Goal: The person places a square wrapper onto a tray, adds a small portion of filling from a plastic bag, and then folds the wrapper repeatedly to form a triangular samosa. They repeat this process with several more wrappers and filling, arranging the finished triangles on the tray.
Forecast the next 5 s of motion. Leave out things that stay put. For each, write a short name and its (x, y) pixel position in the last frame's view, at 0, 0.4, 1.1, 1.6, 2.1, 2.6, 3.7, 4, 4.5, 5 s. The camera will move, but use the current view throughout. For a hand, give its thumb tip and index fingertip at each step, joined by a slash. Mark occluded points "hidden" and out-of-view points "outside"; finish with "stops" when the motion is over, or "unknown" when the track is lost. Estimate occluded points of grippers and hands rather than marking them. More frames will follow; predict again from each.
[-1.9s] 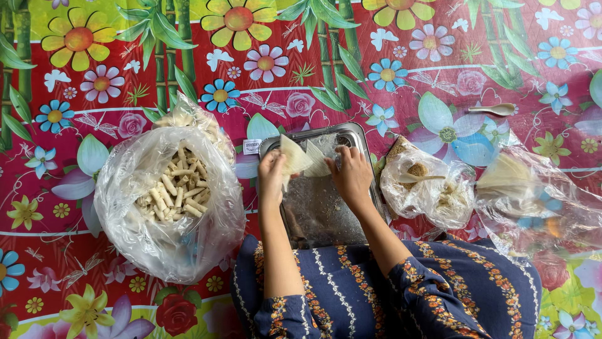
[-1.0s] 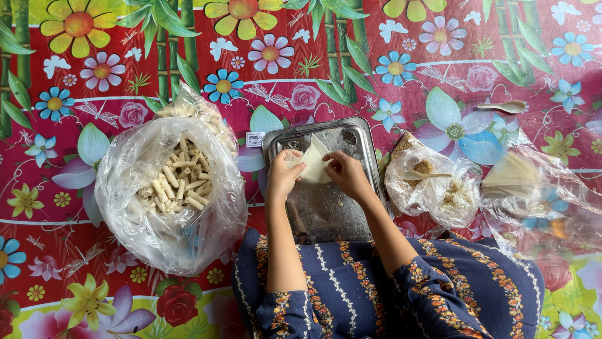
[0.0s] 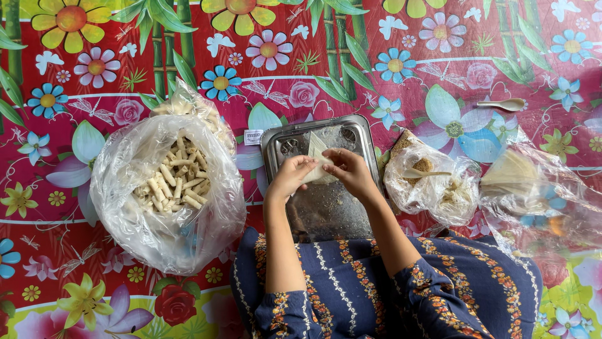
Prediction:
pale triangular wrapper: (314, 170) (328, 184) (322, 174) (310, 163) (311, 162) (311, 157) (311, 161) (314, 152) stops
pale triangular wrapper: hidden hidden hidden hidden hidden hidden (292, 156) (319, 179) (326, 186) (322, 183)
left hand: (315, 162)/(318, 164) (325, 193)/(323, 186) (313, 200)/(313, 194) (296, 158)/(289, 159) (298, 160)/(292, 160) (301, 156)/(296, 150) (290, 135)/(285, 130) (310, 157)/(311, 151) (324, 180)/(321, 163) (319, 173)/(318, 168)
right hand: (324, 167)/(323, 153) (334, 182)/(330, 170) (330, 173)/(318, 159) (329, 178)/(325, 167) (337, 176)/(328, 173) (324, 182)/(325, 173) (328, 172)/(327, 159) (329, 165)/(328, 151) (338, 177)/(340, 154) (332, 182)/(335, 171)

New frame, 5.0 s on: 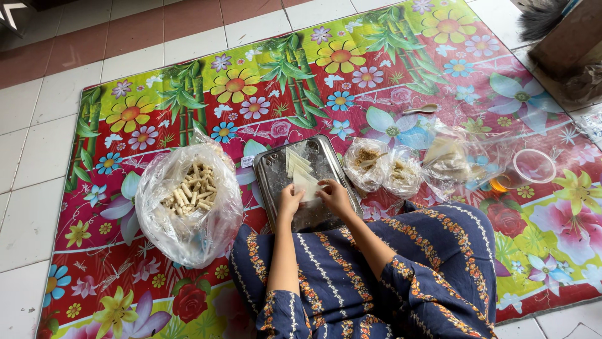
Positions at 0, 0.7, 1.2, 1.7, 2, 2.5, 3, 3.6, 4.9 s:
pale triangular wrapper: hidden hidden hidden hidden hidden (436, 149) (386, 186) (308, 189) (313, 183)
left hand: (306, 187)/(305, 184) (301, 190)/(294, 182) (287, 175)/(282, 173) (290, 175)/(286, 170) (288, 175)/(284, 170) (293, 176)/(289, 172) (303, 181)/(308, 178) (285, 181)/(284, 176) (285, 173)/(287, 179)
right hand: (317, 192)/(319, 184) (317, 193)/(318, 186) (493, 175)/(487, 165) (455, 139)/(448, 138) (441, 145)/(444, 141) (443, 146)/(444, 145) (405, 179)/(404, 174) (321, 192)/(325, 189) (324, 186)/(322, 187)

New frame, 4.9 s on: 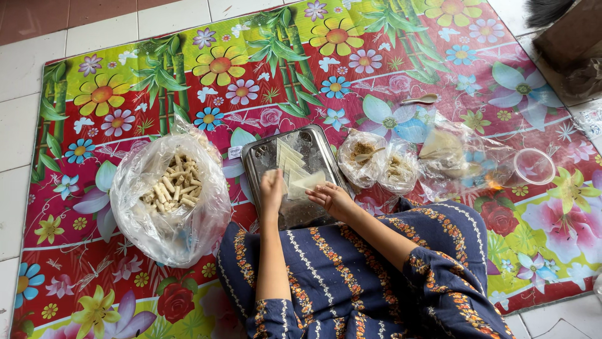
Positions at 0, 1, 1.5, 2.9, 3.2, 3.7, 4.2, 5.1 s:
pale triangular wrapper: (309, 183) (304, 195) stops
pale triangular wrapper: (272, 176) hidden hidden (311, 212) (309, 211) (308, 211) (308, 212) (313, 216)
left hand: (279, 172)/(281, 178) (298, 193)/(288, 188) (297, 203)/(286, 199) (304, 205)/(304, 202) (299, 205)/(298, 202) (300, 198)/(295, 193) (302, 199)/(295, 194) (301, 190)/(296, 192)
right hand: (320, 186)/(318, 187) (316, 195)/(313, 191) (316, 197)/(312, 193) (320, 206)/(315, 199) (317, 209)/(319, 206) (315, 210)/(320, 205) (312, 207)/(319, 205) (400, 170)/(399, 166)

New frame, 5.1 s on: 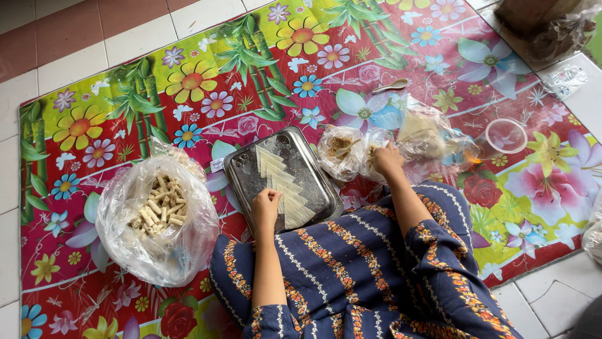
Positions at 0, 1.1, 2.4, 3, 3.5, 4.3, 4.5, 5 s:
pale triangular wrapper: (292, 199) (292, 199) (292, 199) (292, 199) (292, 199) (285, 199) (284, 202) (278, 203)
left hand: (280, 192)/(276, 195) (279, 194)/(276, 197) (278, 196)/(276, 196) (279, 196)/(276, 196) (287, 212)/(276, 211) stops
right hand: (378, 157)/(377, 153) (373, 165)/(370, 162) (381, 160)/(382, 150) (390, 153)/(383, 146) (308, 205)/(286, 200) (310, 207)/(288, 202) (309, 200)/(284, 193) (313, 203)/(288, 199)

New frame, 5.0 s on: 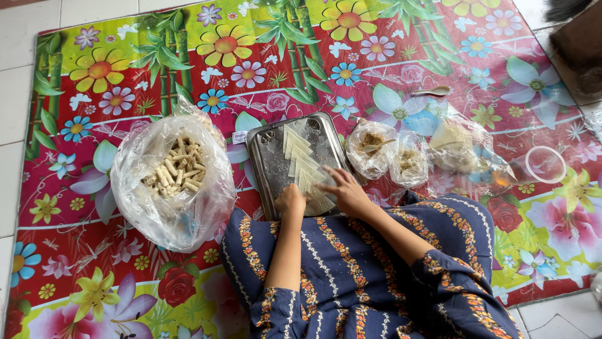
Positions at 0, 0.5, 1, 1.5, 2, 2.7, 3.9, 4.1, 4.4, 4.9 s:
pale triangular wrapper: (303, 160) (303, 160) (303, 160) (305, 164) (306, 163) (307, 165) (314, 172) stops
pale triangular wrapper: (307, 172) (308, 174) (307, 174) (318, 189) stops
pale triangular wrapper: (313, 186) (320, 198) stops
left hand: (309, 201)/(297, 196) (308, 201)/(296, 196) (309, 202)/(295, 197) (306, 200)/(294, 181) (305, 198)/(293, 173) (305, 198)/(301, 174) (311, 201)/(302, 175) (311, 203)/(299, 178) (313, 203)/(300, 182) (312, 200)/(312, 197)
right hand: (338, 193)/(314, 185) (336, 179)/(311, 167) (322, 172)/(307, 159) (326, 180)/(305, 171) (331, 179)/(308, 167) (326, 177)/(307, 167) (345, 150)/(330, 139) (399, 165)/(385, 159) (421, 174)/(411, 166) (410, 170)/(406, 166)

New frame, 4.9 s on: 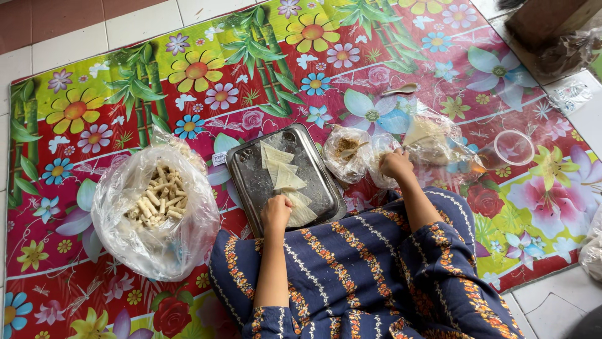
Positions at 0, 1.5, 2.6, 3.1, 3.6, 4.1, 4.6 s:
left hand: (290, 208)/(290, 206) (287, 183)/(277, 172) (283, 183)/(272, 171) (280, 182)/(271, 171) (269, 183)/(265, 174) (272, 188)/(269, 174) (273, 184)/(271, 173)
right hand: (381, 166)/(378, 163) (285, 155)/(265, 145) (387, 158)/(379, 159) (389, 162)/(386, 160) (394, 162)/(387, 159) (298, 169)/(272, 164) (289, 173)/(269, 167)

